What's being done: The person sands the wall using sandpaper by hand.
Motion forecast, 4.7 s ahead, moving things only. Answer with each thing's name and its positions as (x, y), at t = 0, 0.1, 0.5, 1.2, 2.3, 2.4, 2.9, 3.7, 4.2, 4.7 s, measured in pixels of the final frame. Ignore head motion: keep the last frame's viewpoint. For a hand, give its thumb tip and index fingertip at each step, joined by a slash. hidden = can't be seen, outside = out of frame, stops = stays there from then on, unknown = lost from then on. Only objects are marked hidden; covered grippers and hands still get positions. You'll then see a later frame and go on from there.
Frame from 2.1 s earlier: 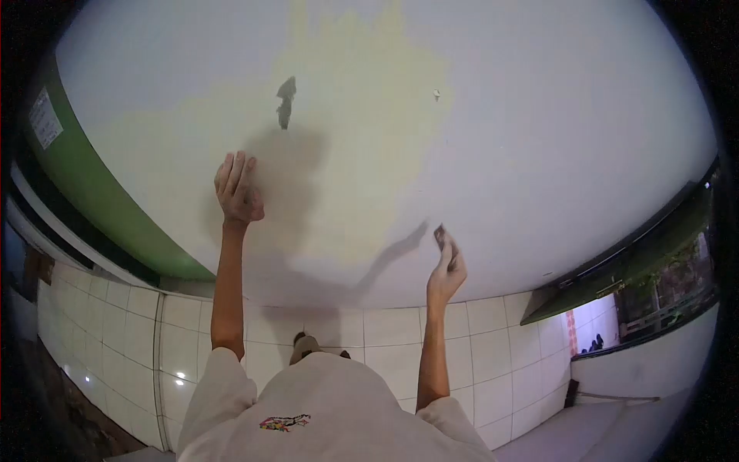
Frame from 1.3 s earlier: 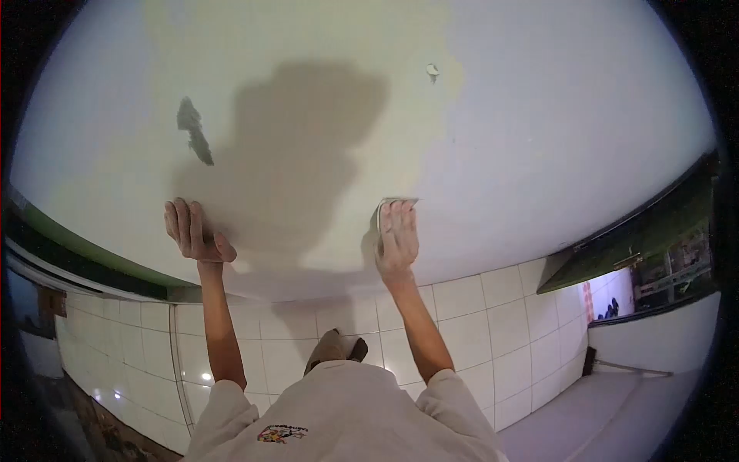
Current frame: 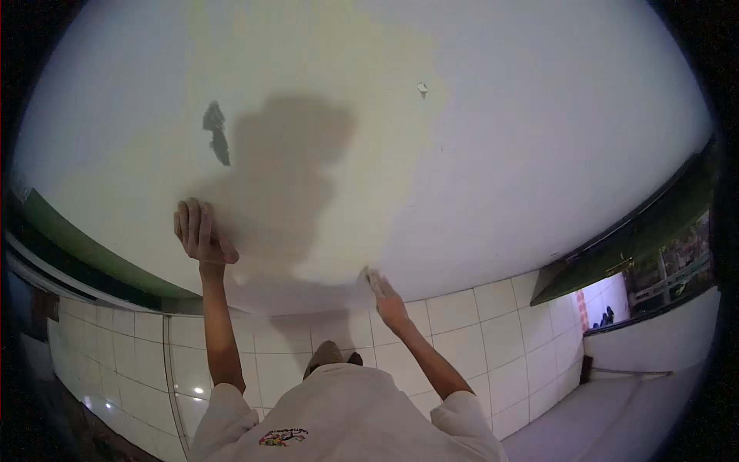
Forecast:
folded sandpaper: (372, 278) (372, 305) (405, 160) (380, 286) (406, 250) (451, 211) (391, 222) (403, 179) (371, 298) (400, 175)
left hand: (220, 233)/(203, 203) (219, 234)/(203, 203) (217, 233)/(202, 204) (219, 236)/(201, 205) (214, 238)/(202, 205) (215, 237)/(202, 204) (225, 235)/(203, 202) (259, 243)/(247, 210) stops
right hand: (382, 297)/(371, 275) (384, 314)/(368, 296) (423, 192)/(425, 150) (391, 299)/(382, 280) (417, 285)/(411, 251) (447, 255)/(452, 213) (388, 235)/(385, 217) (396, 205)/(397, 174) (383, 308)/(371, 287) (408, 209)/(397, 168)

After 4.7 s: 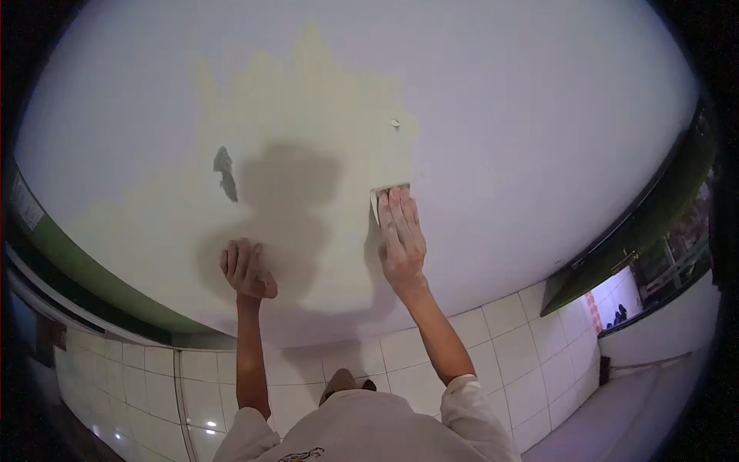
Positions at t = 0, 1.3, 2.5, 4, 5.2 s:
folded sandpaper: (388, 200) (377, 261) (377, 312) (383, 229) (395, 242)
right hand: (398, 229)/(383, 193) (383, 282)/(373, 255) (388, 326)/(375, 302) (391, 254)/(377, 223) (400, 265)/(390, 235)

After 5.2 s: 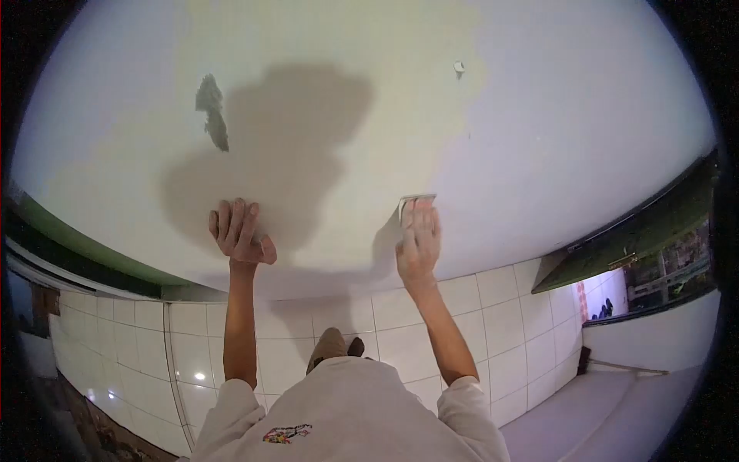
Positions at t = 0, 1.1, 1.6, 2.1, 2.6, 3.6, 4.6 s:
folded sandpaper: (415, 209) (420, 198) (398, 261) (443, 128) (432, 154) (457, 135) (448, 146)
right hand: (416, 234)/(411, 201) (423, 225)/(420, 193) (405, 300)/(409, 264) (440, 176)/(436, 126) (430, 184)/(426, 148) (460, 170)/(500, 136) (448, 186)/(482, 148)

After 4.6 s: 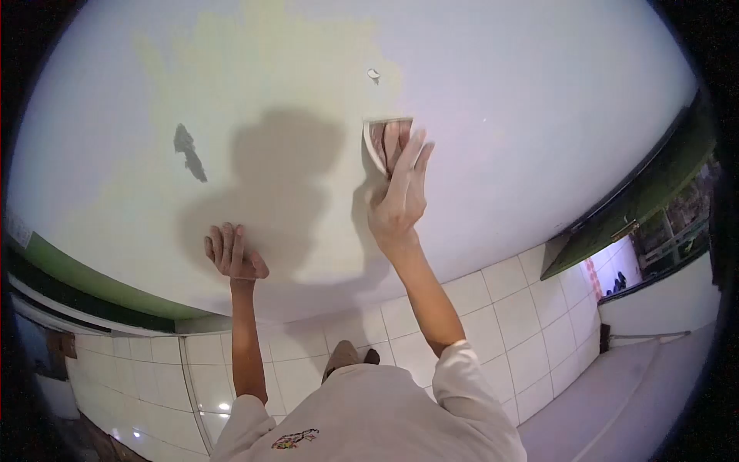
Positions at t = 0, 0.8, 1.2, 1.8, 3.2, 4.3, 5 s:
folded sandpaper: (386, 141) (397, 69) (398, 55) (392, 119) (380, 106) (369, 138) (373, 137)
left hand: (250, 250)/(237, 223) (247, 251)/(235, 225) (246, 256)/(235, 229) (245, 252)/(234, 225) (235, 258)/(223, 232) (241, 257)/(226, 230) (235, 262)/(221, 234)
right hand: (397, 179)/(414, 135) (416, 117)/(443, 56) (403, 126)/(430, 60) (407, 156)/(427, 101) (393, 156)/(412, 90) (390, 174)/(403, 121) (386, 176)/(398, 117)

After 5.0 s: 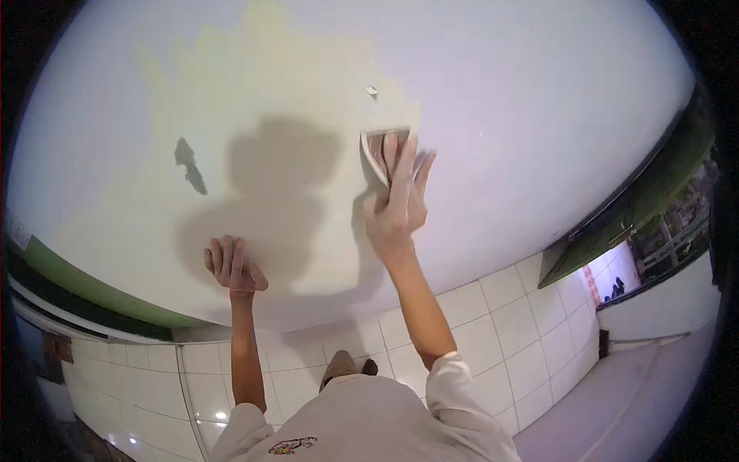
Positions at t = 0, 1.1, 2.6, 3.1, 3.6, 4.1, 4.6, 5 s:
folded sandpaper: (385, 151) (380, 117) (382, 124) (381, 106) (391, 110) (352, 113) (378, 123) (379, 115)
left hand: (250, 264)/(238, 238) (242, 266)/(226, 239) (219, 273)/(206, 244) stops
right hand: (395, 185)/(408, 134) (391, 158)/(416, 94) (382, 178)/(403, 105) (377, 172)/(395, 87) (383, 189)/(377, 103) (362, 170)/(335, 111) (388, 173)/(365, 115) (388, 173)/(365, 104)

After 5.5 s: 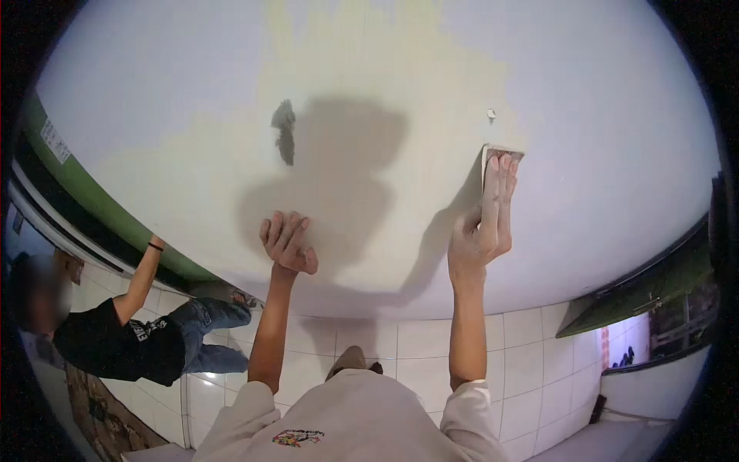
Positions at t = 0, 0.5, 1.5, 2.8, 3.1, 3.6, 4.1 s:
folded sandpaper: (499, 164) (484, 183) (457, 242) (453, 249) (444, 304) (514, 173) (449, 277)
left hand: (309, 247)/(302, 216) (314, 236)/(312, 207) (338, 244)/(333, 216) (343, 244)/(340, 219) stops
right hand: (485, 214)/(495, 158) (472, 227)/(483, 180) (457, 263)/(457, 237) (453, 274)/(453, 244) (447, 318)/(439, 299) (510, 216)/(517, 173) (459, 297)/(454, 270)

